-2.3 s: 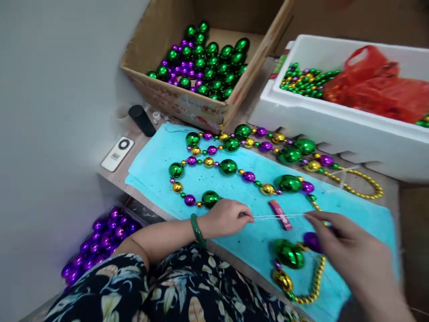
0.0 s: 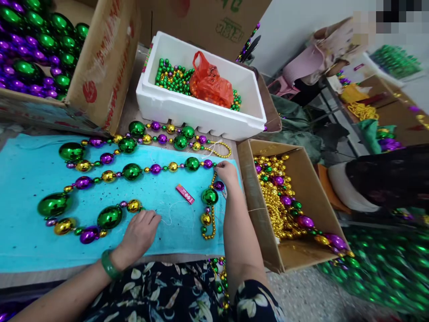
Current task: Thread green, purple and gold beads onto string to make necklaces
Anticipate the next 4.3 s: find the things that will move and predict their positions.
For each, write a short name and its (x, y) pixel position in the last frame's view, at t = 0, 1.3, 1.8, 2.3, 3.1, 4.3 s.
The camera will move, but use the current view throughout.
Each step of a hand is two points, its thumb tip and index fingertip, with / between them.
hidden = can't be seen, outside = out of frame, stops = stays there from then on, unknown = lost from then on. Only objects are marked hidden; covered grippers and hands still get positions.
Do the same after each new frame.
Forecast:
right hand: (218, 169)/(216, 168) (187, 171)/(185, 155) (187, 169)/(186, 155) (173, 170)/(172, 156) (130, 178)/(126, 161) (165, 218)/(162, 208)

